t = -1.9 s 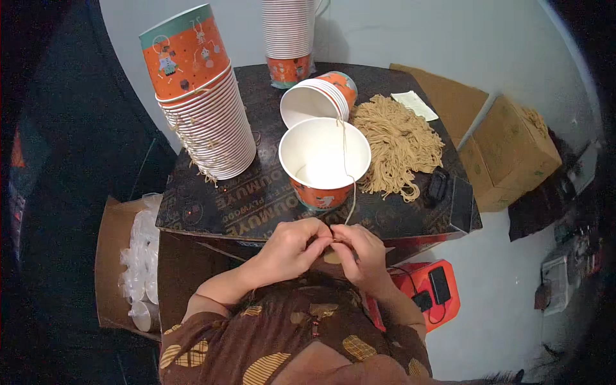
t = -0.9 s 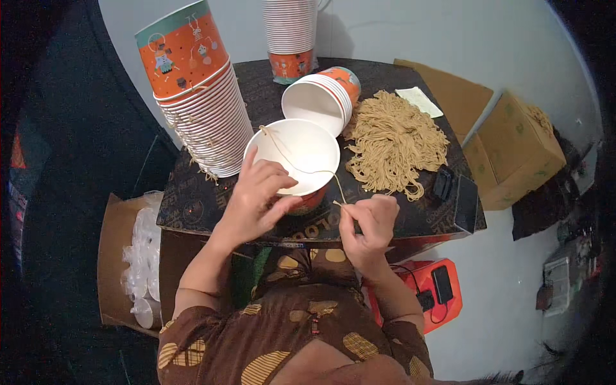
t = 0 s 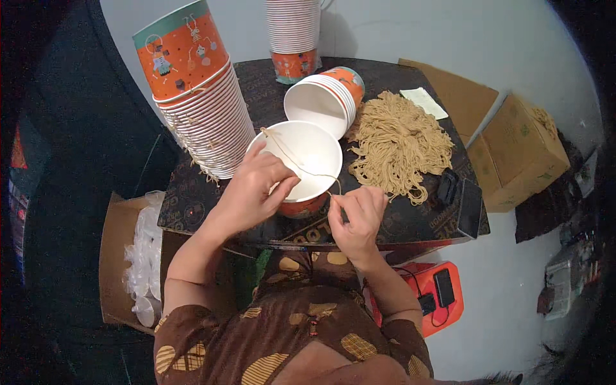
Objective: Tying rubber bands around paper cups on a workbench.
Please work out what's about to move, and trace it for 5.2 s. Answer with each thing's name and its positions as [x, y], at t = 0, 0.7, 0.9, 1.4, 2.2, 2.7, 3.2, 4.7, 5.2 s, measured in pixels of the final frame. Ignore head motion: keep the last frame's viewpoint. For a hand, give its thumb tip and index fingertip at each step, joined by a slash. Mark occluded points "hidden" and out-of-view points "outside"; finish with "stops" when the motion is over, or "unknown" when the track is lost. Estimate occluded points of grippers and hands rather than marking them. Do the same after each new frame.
tan string: [310, 173] [331, 178] [333, 178] [331, 177] [330, 173] [333, 176] [325, 175] stops
left hand: [292, 182]/[289, 179] [311, 192]/[319, 185] [315, 189]/[324, 183] [318, 185]/[315, 185] [314, 172]/[311, 178] [316, 190]/[323, 190] [322, 235]/[329, 213] [320, 225]/[312, 236] [319, 229]/[311, 236]
right hand: [333, 201]/[336, 201] [329, 202]/[332, 200] [328, 201]/[331, 198] [329, 202]/[332, 196] [335, 197]/[338, 191] [338, 205]/[340, 203] [340, 220]/[341, 216] [333, 234]/[336, 205] [326, 233]/[332, 235]

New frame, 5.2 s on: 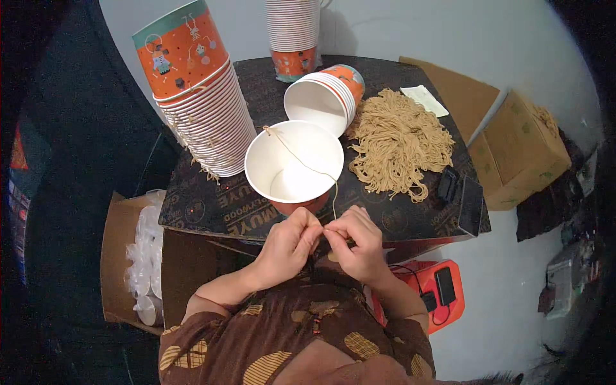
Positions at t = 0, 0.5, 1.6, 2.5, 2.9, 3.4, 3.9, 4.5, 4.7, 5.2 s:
tan string: [321, 173] [320, 174] [321, 173] [313, 171] [311, 168] [325, 177] [324, 172] [329, 175] [328, 180] [314, 162]
left hand: [319, 226]/[311, 233] [303, 222]/[297, 211] [317, 218]/[315, 230] [311, 233]/[304, 237] [284, 195]/[283, 198] [314, 192]/[312, 194] [308, 178]/[303, 183] [320, 176]/[316, 180] [325, 177]/[321, 182] [326, 185]/[323, 190]
right hand: [326, 230]/[332, 232] [336, 208]/[342, 214] [327, 226]/[329, 223] [329, 204]/[333, 205] [327, 198]/[330, 199] [323, 197]/[326, 197] [329, 204]/[333, 194] [326, 204]/[328, 197] [342, 205]/[342, 188] [329, 167]/[322, 155]

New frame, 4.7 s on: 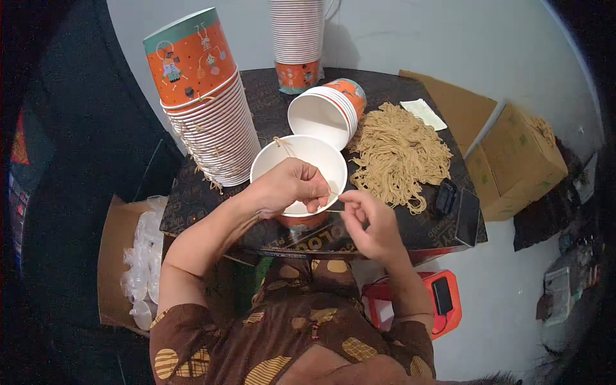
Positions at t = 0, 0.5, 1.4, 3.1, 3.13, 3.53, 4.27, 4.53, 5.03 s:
tan string: [331, 193] [319, 175] [325, 187] [291, 173] [291, 173] [291, 174] [300, 190] [303, 191] [289, 175]
left hand: [328, 190]/[324, 195] [330, 197]/[326, 202] [325, 202]/[323, 196] [305, 210]/[306, 205] [306, 210]/[305, 205] [308, 211]/[306, 205] [302, 200]/[297, 200] [303, 200]/[298, 201] [298, 210]/[294, 209]
right hand: [343, 217]/[345, 200] [332, 180]/[327, 169] [331, 211]/[331, 206] [322, 214]/[317, 205] [322, 213]/[317, 205] [320, 213]/[317, 206] [325, 224]/[322, 216] [326, 228]/[324, 219] [317, 218]/[319, 214]

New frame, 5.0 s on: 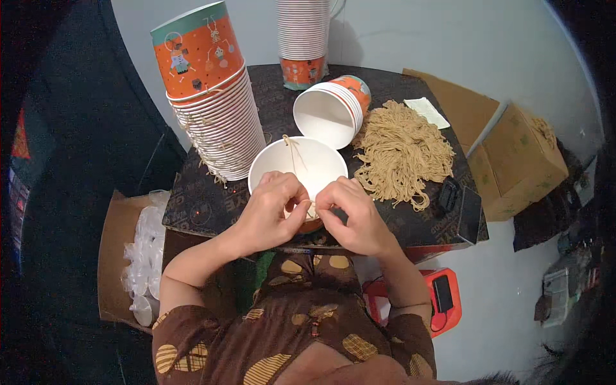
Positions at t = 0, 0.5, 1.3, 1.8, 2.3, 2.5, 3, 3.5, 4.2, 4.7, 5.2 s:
orange paper cup: [298, 179] [298, 180] [300, 179] [300, 178] [301, 180] [302, 179] [306, 181] [306, 180] [151, 193] [130, 16] [194, 34]
tan string: [295, 168] [311, 174] [313, 175] [313, 175] [314, 177] [315, 176] [339, 175] [337, 177] [220, 103] [160, 70] [202, 59]
left hand: [304, 204]/[301, 203] [301, 221]/[302, 218] [306, 223]/[306, 220] [306, 217]/[304, 216] [304, 214]/[303, 208] [307, 220]/[308, 213] [299, 219]/[299, 220] [264, 172]/[249, 174] [119, 165]/[117, 167] [186, 1]/outside outside
right hand: [323, 212]/[325, 208] [319, 212]/[322, 206] [322, 214]/[324, 207] [319, 219]/[320, 214] [320, 219]/[322, 215] [320, 218]/[323, 215] [346, 204]/[352, 202] [341, 217]/[341, 214] [396, 221]/[395, 213] stops

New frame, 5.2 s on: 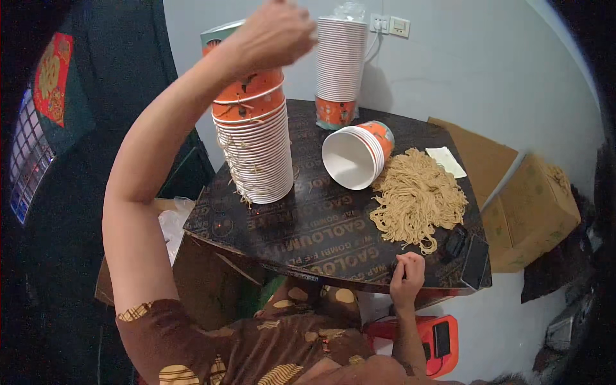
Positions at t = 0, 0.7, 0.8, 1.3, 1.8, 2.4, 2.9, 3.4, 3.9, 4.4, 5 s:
orange paper cup: [241, 63] [231, 80] [240, 80] stops
orange paper cup: [348, 159] [348, 159] [348, 159] [353, 163] [333, 162] [334, 167] [336, 179] [332, 210] [328, 217] stops
short stack of paper cups: [365, 150] [365, 150] [365, 150] [369, 148] [358, 148] [345, 134] [341, 132] [337, 147] stops
tan string: hidden hidden hidden hidden hidden hidden [406, 246] [382, 256] [389, 247] [377, 254] [380, 253]
left hand: [301, 42]/[289, 37] [291, 78]/[289, 59] [315, 117]/[319, 107] [353, 140]/[355, 136] [334, 143]/[340, 138] [327, 144]/[341, 137] [321, 148]/[348, 138] [304, 175]/[317, 167] [293, 177]/[304, 171] [307, 254]/[313, 246] [345, 277]/[338, 282]
right hand: [401, 261]/[400, 257] [399, 262]/[399, 257] [400, 262]/[399, 257] [396, 264]/[395, 261] [395, 264]/[394, 260] [400, 262]/[400, 258] [408, 254]/[408, 247] [378, 277]/[377, 271] [377, 271]/[378, 263] [355, 286]/[359, 286] [349, 282]/[354, 280]

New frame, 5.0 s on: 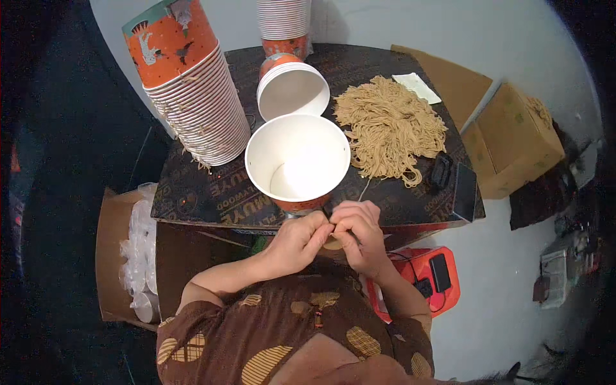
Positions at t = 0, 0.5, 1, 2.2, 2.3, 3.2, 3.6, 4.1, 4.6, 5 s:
tan string: [363, 194] [364, 196] [368, 199] [365, 196] [349, 196] [342, 198] [341, 195] [335, 182] stops
left hand: [329, 228]/[323, 235] [333, 224]/[323, 235] [334, 222]/[325, 232] [284, 192]/[294, 185] [273, 190]/[284, 184] [251, 181]/[266, 170] [268, 171]/[280, 159] [323, 177]/[325, 175] [321, 161]/[317, 169] [331, 165]/[332, 164]
right hand: [334, 232]/[339, 230] [334, 231]/[338, 228] [339, 228]/[342, 227] [351, 213]/[354, 213] [350, 199]/[354, 200] [338, 186]/[339, 186] [336, 183]/[338, 183] [332, 182]/[336, 180] [341, 195]/[342, 197] [337, 195]/[339, 192]

